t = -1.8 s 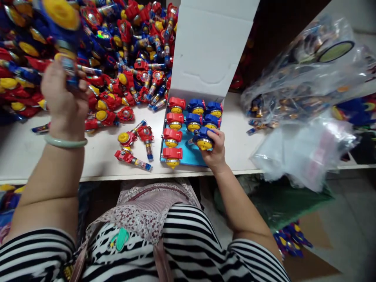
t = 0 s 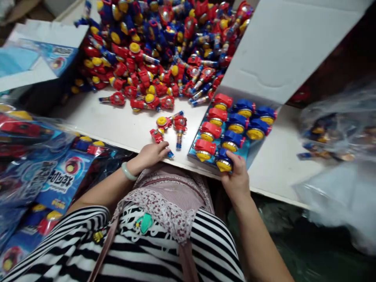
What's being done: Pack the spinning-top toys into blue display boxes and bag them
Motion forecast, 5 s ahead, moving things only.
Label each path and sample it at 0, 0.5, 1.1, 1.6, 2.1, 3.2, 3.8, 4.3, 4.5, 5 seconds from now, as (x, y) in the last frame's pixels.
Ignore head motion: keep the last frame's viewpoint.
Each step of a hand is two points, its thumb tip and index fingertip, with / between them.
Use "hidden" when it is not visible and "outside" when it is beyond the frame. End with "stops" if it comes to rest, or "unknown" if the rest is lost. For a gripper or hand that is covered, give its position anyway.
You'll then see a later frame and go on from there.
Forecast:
red spinning-top toy: (160, 141) (220, 144) (277, 157) (279, 153) (279, 153) (279, 153) (279, 153) (279, 153) (279, 153) hidden
red spinning-top toy: (180, 128) (180, 128) (181, 126) (203, 121) (291, 154) (250, 168) stops
blue display box: (235, 128) (235, 128) (235, 128) (235, 128) (235, 128) (235, 128) (246, 125) (248, 135) (243, 132) (242, 136)
left hand: (168, 149)/(167, 147) (186, 158)/(195, 161) (181, 136)/(174, 128) (196, 128)/(195, 129) (256, 164)/(252, 162) (243, 26)/(236, 45) outside/(271, 34) (233, 115)/(235, 75) (235, 111)/(235, 86) (224, 125)/(226, 105)
right hand: (221, 165)/(226, 151) (209, 154)/(256, 110) (255, 156)/(282, 148) (242, 160)/(272, 136) (268, 163)/(328, 134) (353, 85)/(332, 82) outside/(306, 52) (279, 144)/(311, 106) (282, 134)/(300, 114) (273, 154)/(286, 129)

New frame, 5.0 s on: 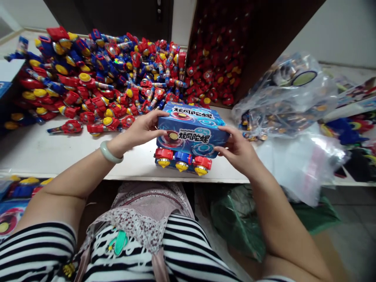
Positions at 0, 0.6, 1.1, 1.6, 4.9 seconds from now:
blue display box: (189, 138) (188, 135) (188, 129) (188, 131) (170, 152)
left hand: (170, 132)/(170, 116) (162, 137)/(167, 122) (165, 142)/(167, 124) (161, 141)/(167, 129) unknown
right hand: (213, 147)/(215, 127) (210, 152)/(212, 135) (209, 150)/(210, 133) (210, 153)/(205, 140) (288, 177)/(291, 178)

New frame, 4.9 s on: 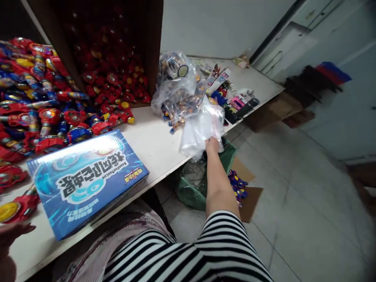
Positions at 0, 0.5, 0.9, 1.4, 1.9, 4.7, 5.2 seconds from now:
blue display box: (89, 182) (89, 182) (89, 182) (105, 170) (109, 168) stops
clear plastic bag: (201, 132) (197, 133) (144, 136) (90, 134) (26, 122) (79, 113) (77, 110)
right hand: (206, 139)/(208, 139) (185, 118)/(181, 117) (85, 148)/(86, 152) (92, 215)/(100, 211) (82, 121)/(75, 110) (132, 135)/(130, 130) (129, 134)/(127, 131)

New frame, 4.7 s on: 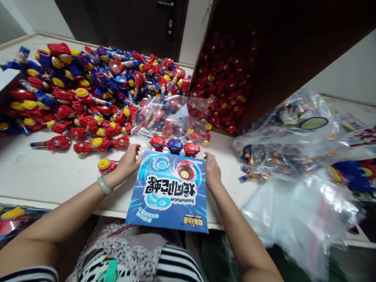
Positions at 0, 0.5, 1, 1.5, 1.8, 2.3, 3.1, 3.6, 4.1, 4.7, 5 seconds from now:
clear plastic bag: (173, 124) (174, 122) (172, 123) (173, 134) (174, 144) (172, 141) (171, 181) (172, 187) (165, 205) (163, 187) (161, 186)
right hand: (199, 162)/(198, 155) (196, 159)/(195, 154) (206, 148)/(203, 151) (205, 187)/(201, 184) (204, 199)/(202, 197) (196, 180)/(195, 182) (198, 217)/(193, 210) unknown

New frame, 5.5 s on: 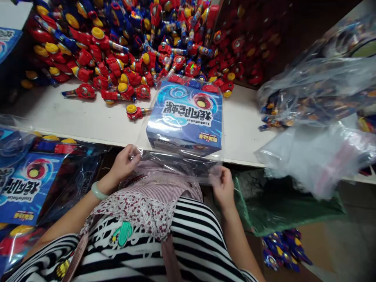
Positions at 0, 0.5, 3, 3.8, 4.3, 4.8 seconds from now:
clear plastic bag: (184, 128) (188, 132) (173, 128) (184, 134) (180, 131) (180, 131)
left hand: (142, 152)/(136, 154) (131, 154)/(129, 155) (124, 141)/(119, 139) (121, 137)/(135, 146) (128, 149)/(133, 135) (128, 147)/(134, 133)
right hand: (210, 171)/(215, 168) (213, 173)/(222, 168) (250, 193)/(252, 183) (218, 175)/(200, 173) (212, 173)/(212, 166) (228, 182)/(219, 170)

